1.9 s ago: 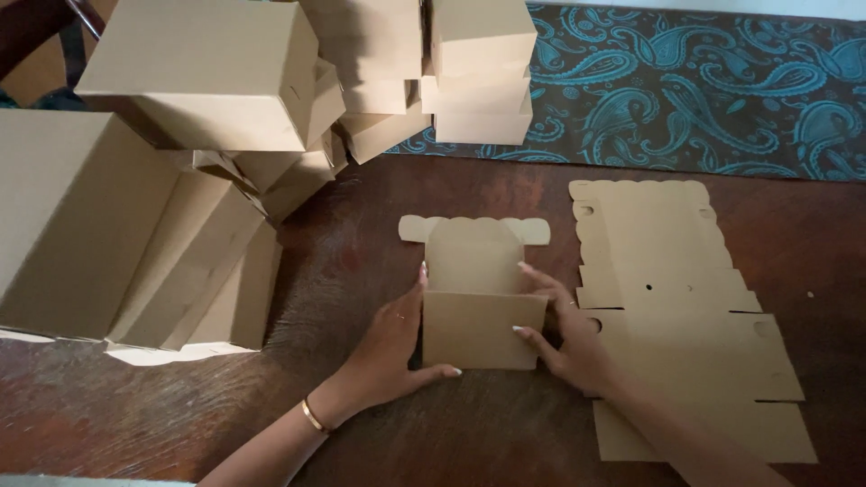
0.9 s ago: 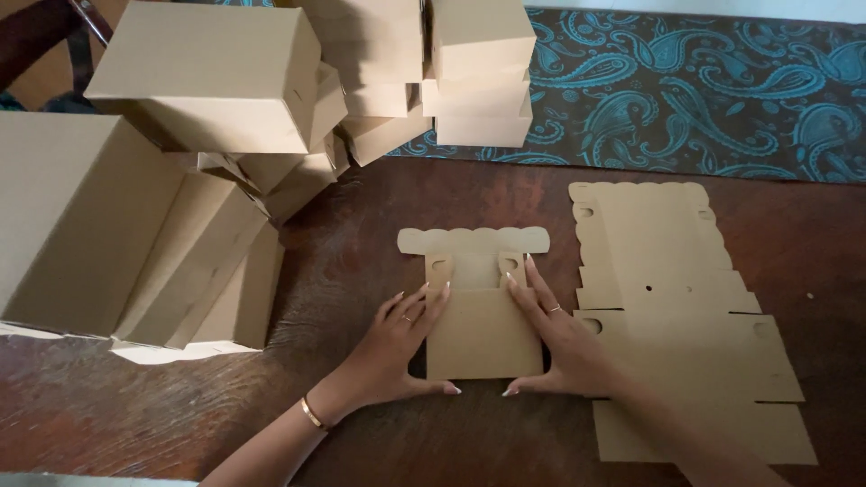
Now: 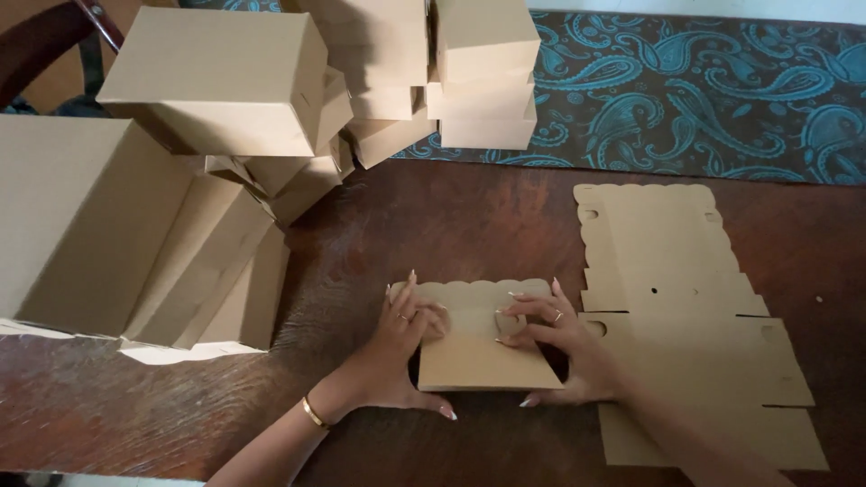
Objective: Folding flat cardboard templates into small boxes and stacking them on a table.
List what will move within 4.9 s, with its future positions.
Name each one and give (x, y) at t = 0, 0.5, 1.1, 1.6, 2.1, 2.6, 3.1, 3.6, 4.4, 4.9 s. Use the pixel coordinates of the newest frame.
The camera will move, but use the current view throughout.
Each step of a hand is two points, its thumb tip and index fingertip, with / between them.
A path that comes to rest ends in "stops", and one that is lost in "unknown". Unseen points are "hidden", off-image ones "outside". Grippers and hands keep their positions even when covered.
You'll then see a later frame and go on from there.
scalloped brown cardboard box template: (480, 338) (481, 347) (484, 351) (497, 344) (490, 296) (485, 288) (478, 288) (474, 291) (479, 319) (475, 297)
left hand: (451, 418)/(441, 335) (451, 412)/(459, 330) (444, 442)/(470, 329) (442, 364)/(458, 320) (440, 330)/(440, 299) (442, 330)/(424, 294) (433, 315)/(418, 290) (443, 331)/(436, 269) (426, 342)/(454, 326) (447, 354)/(454, 297)
right hand: (522, 405)/(501, 345) (515, 416)/(499, 349) (513, 417)/(491, 330) (563, 365)/(505, 312) (520, 339)/(525, 305) (520, 326)/(536, 291) (525, 315)/(538, 321) (513, 331)/(512, 278) (540, 332)/(512, 320) (508, 347)/(509, 287)

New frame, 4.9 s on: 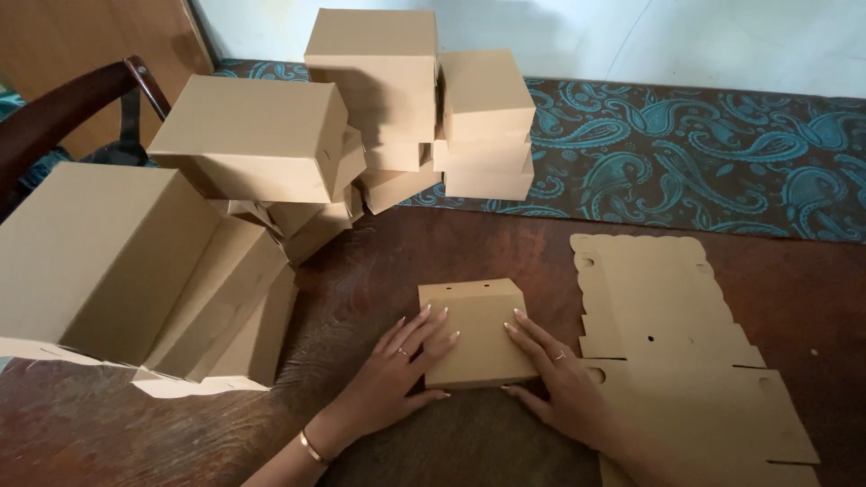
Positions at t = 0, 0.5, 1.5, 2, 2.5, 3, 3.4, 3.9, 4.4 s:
scalloped brown cardboard box template: (476, 337) (478, 337) (501, 196) (486, 211) (492, 202) (508, 212) (504, 215) (519, 221) (506, 222)
left hand: (448, 393)/(457, 336) (446, 349)/(451, 327) (414, 150)/(357, 102) (468, 171)/(464, 141) (477, 165)/(479, 151) (501, 177)/(503, 146) (491, 169)/(492, 143) (508, 180)/(514, 152) (530, 199)/(537, 173)
right hand: (508, 388)/(509, 328) (534, 352)/(525, 325) (598, 147)/(604, 111) (513, 176)/(514, 176) (522, 162)/(527, 176) (539, 160)/(533, 181) (532, 160)/(540, 178) (563, 170)/(568, 166) (555, 190)/(550, 133)

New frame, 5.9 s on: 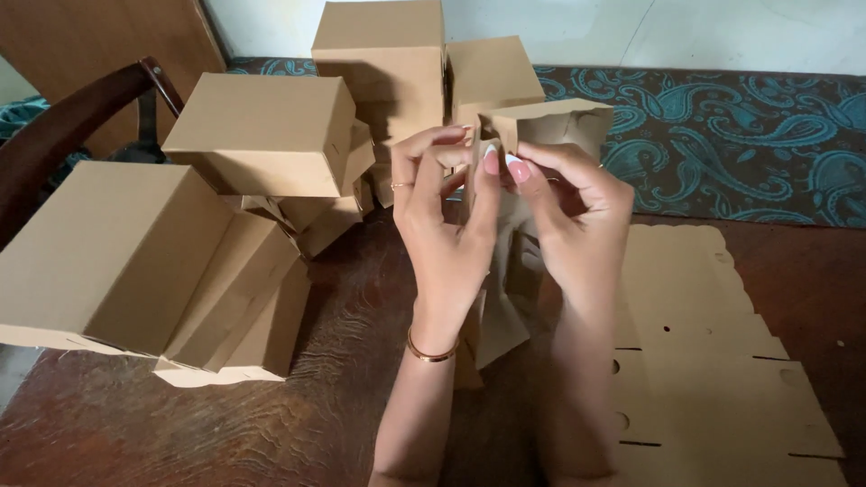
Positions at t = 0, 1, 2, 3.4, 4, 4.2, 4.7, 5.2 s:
scalloped brown cardboard box template: (514, 216) (512, 201) (502, 202) (492, 179) (557, 195) (572, 195) (535, 205) (529, 203)
left hand: (490, 158)/(487, 165) (510, 167)/(516, 153) (512, 165)/(491, 152) (493, 195)/(468, 138) (532, 272)/(536, 146) (520, 220)/(495, 158) (483, 154)/(473, 195) (501, 157)/(488, 195)
right hand: (517, 165)/(516, 148) (536, 169)/(541, 138) (521, 180)/(525, 144) (548, 173)/(565, 196) (612, 174)/(615, 213) (613, 171)/(631, 208) (557, 192)/(559, 184) (526, 187)/(531, 175)

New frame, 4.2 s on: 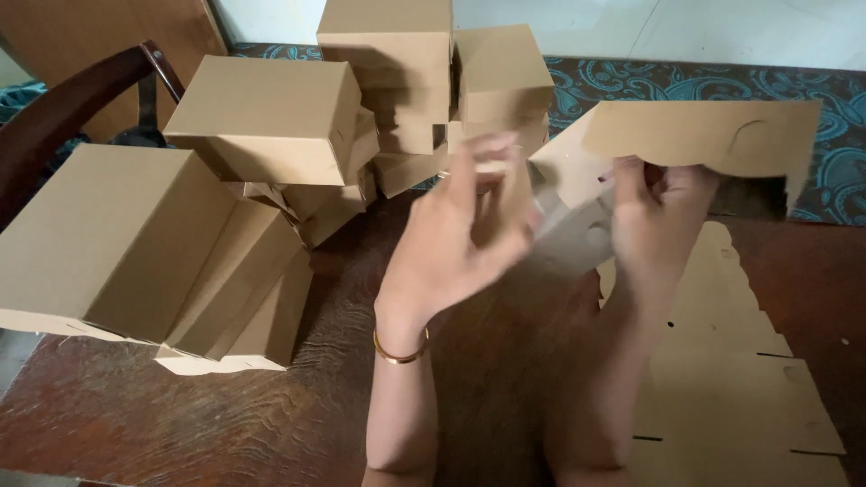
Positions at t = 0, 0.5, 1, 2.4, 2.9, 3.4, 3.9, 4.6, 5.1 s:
scalloped brown cardboard box template: (582, 189) (545, 199) (538, 197) (528, 202) (526, 202) (549, 188) (549, 190) (535, 190) (479, 182)
left hand: (530, 214)/(506, 149) (494, 145)/(482, 187) (512, 148)/(497, 188) (507, 156)/(507, 183) (500, 148)/(504, 111) (516, 158)/(530, 114) (521, 178)/(535, 149) (508, 169)/(500, 151) (389, 160)/(396, 145)
right hand: (625, 165)/(642, 203) (566, 185)/(569, 178) (535, 180)/(540, 168) (536, 168)/(551, 146) (515, 172)/(536, 147) (580, 135)/(546, 169) (576, 147)/(544, 161) (565, 161)/(519, 160) (610, 168)/(607, 121)

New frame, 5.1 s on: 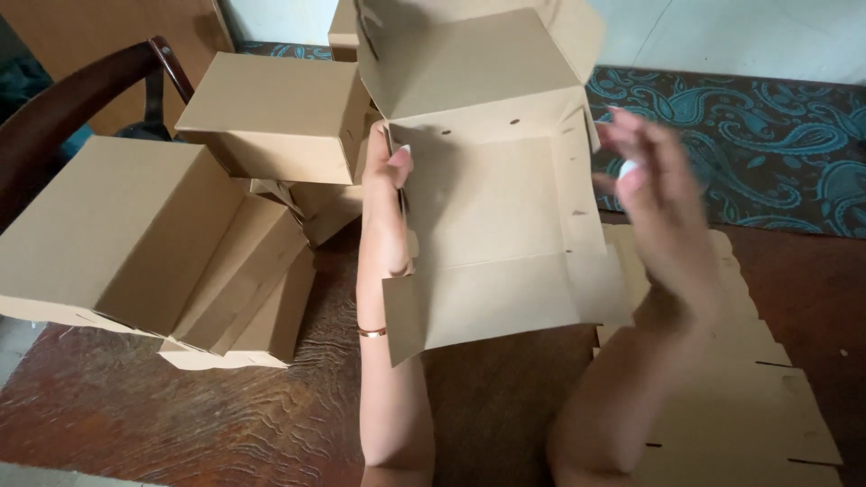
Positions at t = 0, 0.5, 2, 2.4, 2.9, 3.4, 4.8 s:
scalloped brown cardboard box template: (487, 183) (497, 177) (503, 192) (486, 200) (512, 190) (546, 197) (500, 159)
left hand: (398, 159)/(406, 144) (427, 157)/(416, 152) (531, 160)/(529, 149) (492, 155)/(477, 173) (556, 192)/(439, 141) (515, 171)/(508, 182) (508, 175)/(487, 109)
right hand: (618, 171)/(615, 125) (556, 178)/(562, 114) (540, 253)/(548, 146) (540, 265)/(530, 174) (615, 274)/(625, 194) (625, 225)/(661, 179) (537, 149)/(549, 152)

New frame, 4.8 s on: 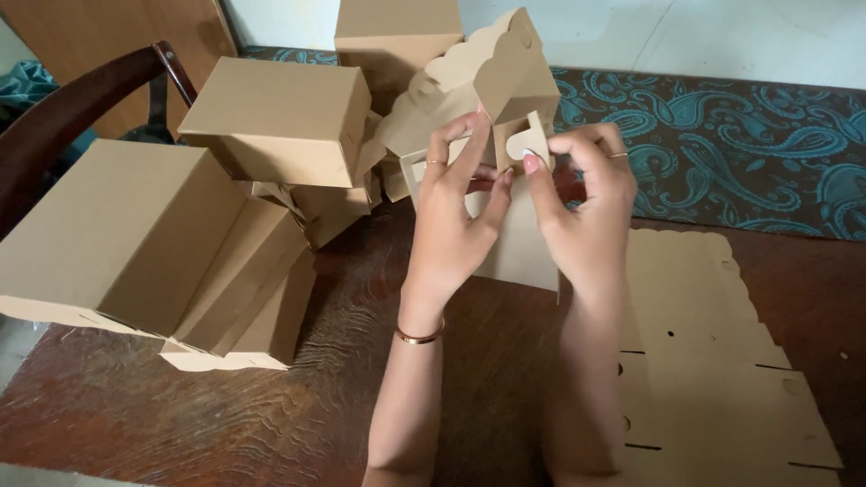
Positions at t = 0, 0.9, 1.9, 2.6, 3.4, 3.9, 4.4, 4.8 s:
scalloped brown cardboard box template: (498, 162) (494, 156) (574, 151) (541, 174) (528, 220) (532, 191) (527, 182) (523, 189)
left hand: (506, 178)/(485, 114) (500, 177)/(493, 119) (442, 165)/(448, 118) (449, 186)/(481, 145) (460, 186)/(491, 126) (488, 167)/(507, 138) (548, 170)/(511, 122) (520, 165)/(520, 122)
right hand: (534, 153)/(546, 155) (523, 156)/(537, 167) (691, 128)/(663, 95) (635, 149)/(637, 190) (586, 164)/(573, 155) (593, 149)/(605, 177) (585, 145)/(600, 173) (567, 144)/(585, 177)

